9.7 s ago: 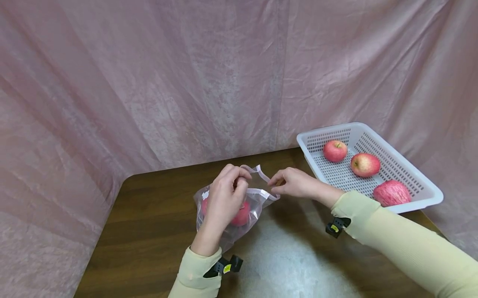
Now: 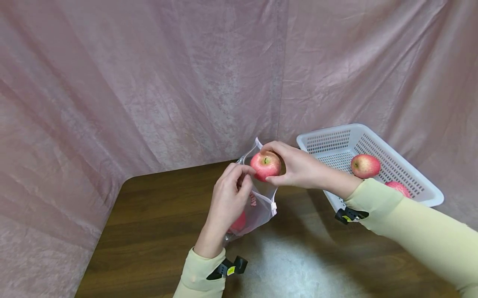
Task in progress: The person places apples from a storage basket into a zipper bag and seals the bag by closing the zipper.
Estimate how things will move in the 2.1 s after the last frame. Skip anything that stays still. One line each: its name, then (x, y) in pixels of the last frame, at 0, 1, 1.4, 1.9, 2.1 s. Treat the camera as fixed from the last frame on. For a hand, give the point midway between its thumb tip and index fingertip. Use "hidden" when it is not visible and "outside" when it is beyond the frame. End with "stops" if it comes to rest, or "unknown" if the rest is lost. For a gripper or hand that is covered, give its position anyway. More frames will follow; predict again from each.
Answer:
small red apple: (266, 166) (247, 204) stops
right hand: (262, 167) (256, 173) (262, 171) (280, 164) (291, 160)

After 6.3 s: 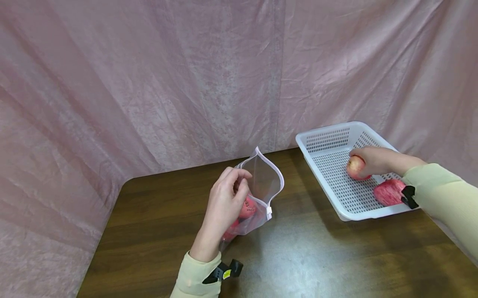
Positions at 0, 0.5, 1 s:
red and yellow apple: (358, 168) (347, 158) (336, 150)
right hand: (351, 167) (340, 159) (327, 151)

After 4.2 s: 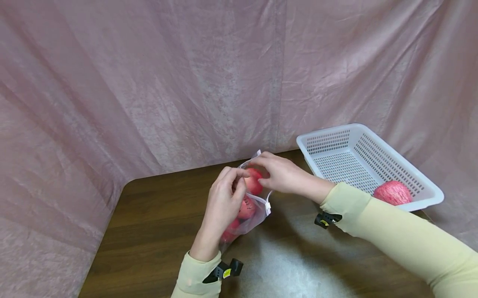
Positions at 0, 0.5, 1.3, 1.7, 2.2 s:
right hand: (252, 174) (261, 174) (285, 170) (298, 166) (316, 166)

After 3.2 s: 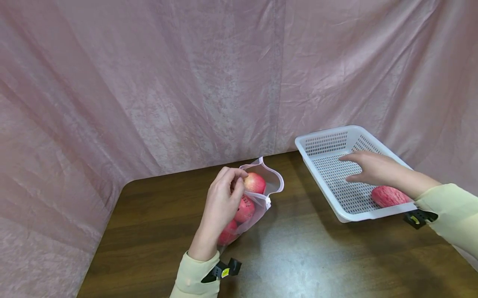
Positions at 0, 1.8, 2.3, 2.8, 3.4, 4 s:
pink striped apple: (389, 196) hidden hidden (377, 195) (368, 189) (357, 173)

